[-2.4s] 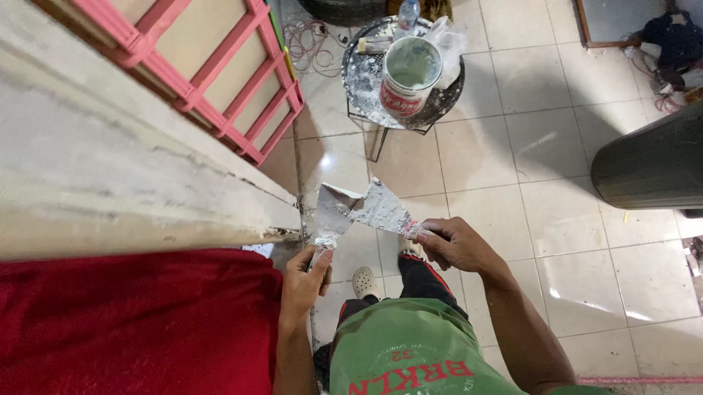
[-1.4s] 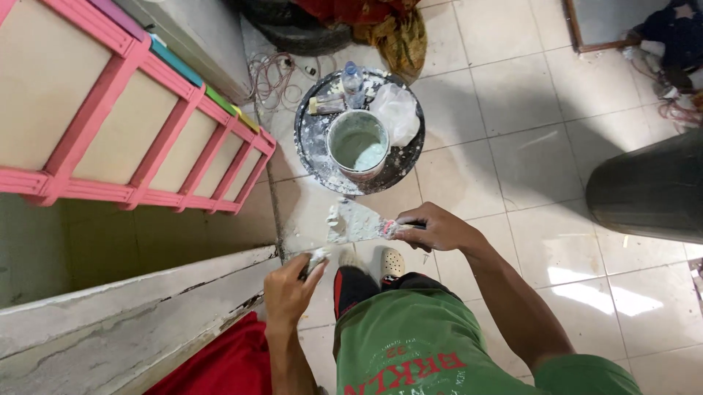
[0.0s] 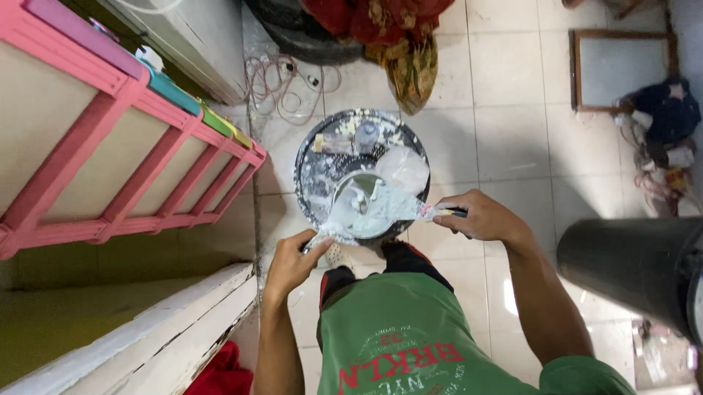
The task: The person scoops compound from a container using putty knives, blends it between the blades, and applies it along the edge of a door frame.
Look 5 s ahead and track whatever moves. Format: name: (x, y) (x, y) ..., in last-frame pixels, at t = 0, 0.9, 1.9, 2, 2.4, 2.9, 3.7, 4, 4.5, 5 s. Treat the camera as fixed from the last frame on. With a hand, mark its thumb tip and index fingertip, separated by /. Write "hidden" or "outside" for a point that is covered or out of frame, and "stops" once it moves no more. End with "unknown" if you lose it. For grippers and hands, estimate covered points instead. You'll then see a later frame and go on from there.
putty knife with narrower blade and compound-caked handle: (333, 228) (333, 235) (347, 221) (346, 218) (342, 208) (341, 206) (329, 216) (331, 220) (334, 222) (346, 232)
wide putty knife with pink-marked neck and black handle: (409, 208) (392, 215) (413, 194) (413, 191) (408, 194) (402, 205) (414, 211) (413, 212) (407, 210) (417, 210)
left hand: (330, 240)/(322, 246) (330, 246)/(321, 242) (335, 239)/(336, 241) (335, 235)/(336, 237) (333, 231)/(335, 233) (338, 231)/(338, 230) (324, 240)/(323, 238) (325, 243)/(325, 236) (323, 244)/(320, 235) (337, 249)/(332, 236)
right hand: (437, 220)/(433, 216) (418, 217)/(419, 218) (433, 201)/(434, 210) (434, 204)/(432, 204) (417, 216)/(421, 197) (411, 229)/(414, 214) (436, 223)/(432, 237) (434, 223)/(434, 235) (429, 218)/(432, 228) (443, 213)/(461, 218)

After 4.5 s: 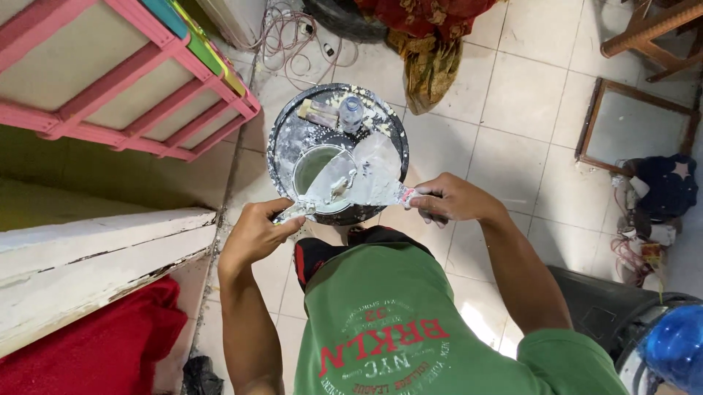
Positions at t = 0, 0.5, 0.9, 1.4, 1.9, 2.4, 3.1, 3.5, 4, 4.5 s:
putty knife with narrower blade and compound-caked handle: (315, 196) (328, 208) (328, 213) (329, 211) (336, 185) (346, 186) hidden hidden hidden hidden
wide putty knife with pink-marked neck and black handle: (391, 192) (401, 193) (378, 210) (375, 212) (415, 182) (378, 173) (369, 176) (355, 184) (355, 191) (359, 194)
left hand: (302, 218)/(299, 210) (318, 224)/(312, 211) (318, 227)/(319, 210) (321, 223)/(322, 211) (324, 204)/(321, 196) (340, 205)/(331, 198) (332, 199)/(320, 192) (331, 202)/(322, 191) (328, 193)/(327, 190) (330, 189)/(330, 187)
right hand: (412, 201)/(414, 212) (427, 197)/(443, 204) (400, 213)/(407, 222) (393, 219)/(404, 226) (431, 198)/(428, 205) (390, 185)/(392, 179) (377, 198)/(375, 189) (365, 193)/(362, 190) (361, 198)/(360, 187) (363, 202)/(363, 194)

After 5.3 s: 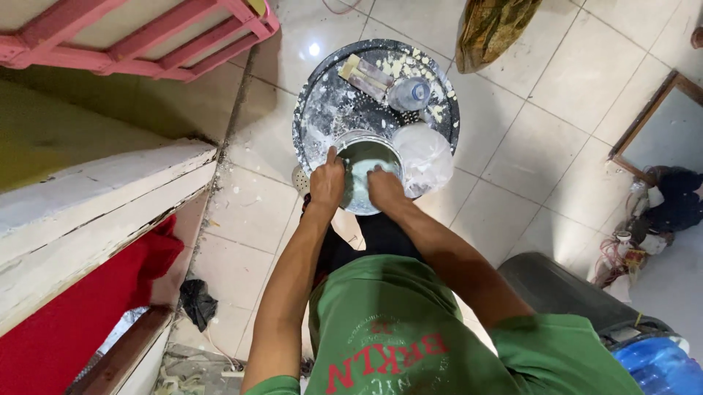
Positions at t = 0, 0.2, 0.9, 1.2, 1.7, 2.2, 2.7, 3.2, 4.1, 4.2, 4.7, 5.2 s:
wide putty knife with pink-marked neck and black handle: (368, 177) (367, 179) (362, 165) (349, 183) (346, 178) (362, 181) (356, 175) (357, 178) (354, 178) (352, 176) (354, 178) (350, 190)
right hand: (373, 185)/(372, 182) (375, 188)/(373, 183) (367, 173)/(368, 166) (358, 193)/(357, 186) (346, 191)/(345, 185) (372, 186)/(371, 182) (366, 183)/(365, 179) (374, 186)/(367, 180) (356, 197)/(360, 192) (360, 187)/(364, 179) (361, 188)/(360, 185) (354, 201)/(358, 199)

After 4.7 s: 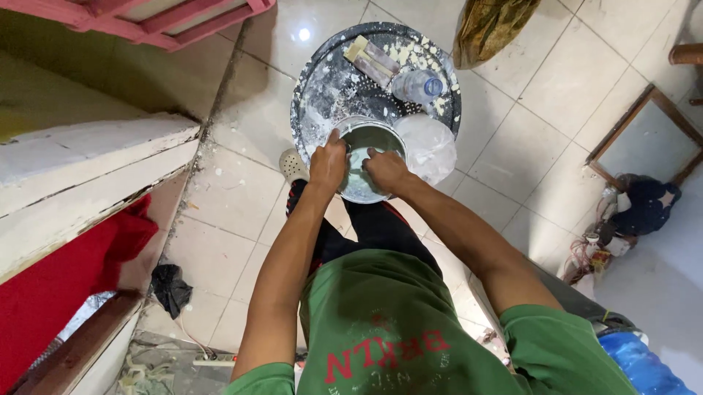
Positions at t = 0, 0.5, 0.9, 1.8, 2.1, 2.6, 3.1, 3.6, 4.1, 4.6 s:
right hand: (369, 173)/(368, 169) (360, 185)/(363, 184) (376, 173)/(374, 169) (375, 176)/(378, 172) (363, 172)/(371, 174) (365, 170)/(373, 174) (367, 166)/(375, 171) (369, 166)/(375, 168) stops

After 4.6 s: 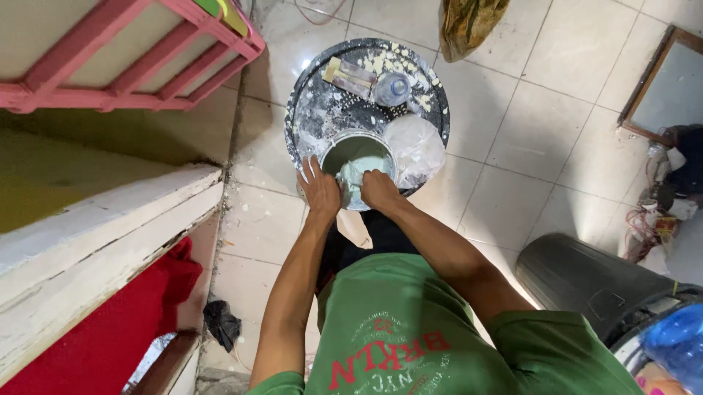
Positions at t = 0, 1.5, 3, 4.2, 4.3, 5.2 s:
wide putty knife with pink-marked neck and black handle: (357, 178) (376, 182) (361, 171) (373, 180) (379, 185) (387, 176)
left hand: (343, 185)/(330, 182) (296, 217)/(299, 216) (308, 208)/(303, 210) (305, 205)/(302, 210) (305, 205)/(302, 210) (309, 205)/(304, 202)
right hand: (363, 184)/(369, 181) (394, 198)/(396, 188) (379, 186)/(378, 177) (391, 192)/(390, 180) (399, 197)/(396, 181) (405, 196)/(408, 185)

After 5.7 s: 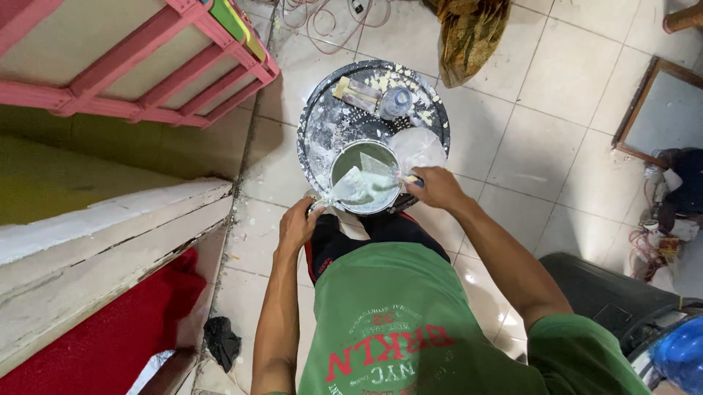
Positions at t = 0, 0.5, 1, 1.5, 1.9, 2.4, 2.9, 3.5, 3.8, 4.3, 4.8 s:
wide putty knife with pink-marked neck and black handle: (390, 172) (386, 167) (393, 163) (379, 173) (387, 177) (395, 178) (391, 176) (390, 165) (400, 182) (404, 174) (400, 174)
left hand: (321, 207)/(314, 201) (329, 204)/(321, 198) (331, 204)/(323, 197) (330, 206)/(323, 196) (327, 207)/(322, 195) (326, 208)/(324, 194) (327, 204)/(325, 192) (331, 205)/(325, 195) (331, 200)/(321, 195) stops
right hand: (407, 187)/(410, 178) (409, 179)/(410, 172) (413, 176)/(413, 167) (398, 185)/(400, 177) (407, 186)/(408, 175) (416, 190)/(415, 175) (407, 188)/(405, 174) (407, 181)/(412, 171) (417, 199)/(420, 188) (421, 191)/(423, 182) (418, 191)/(423, 182)

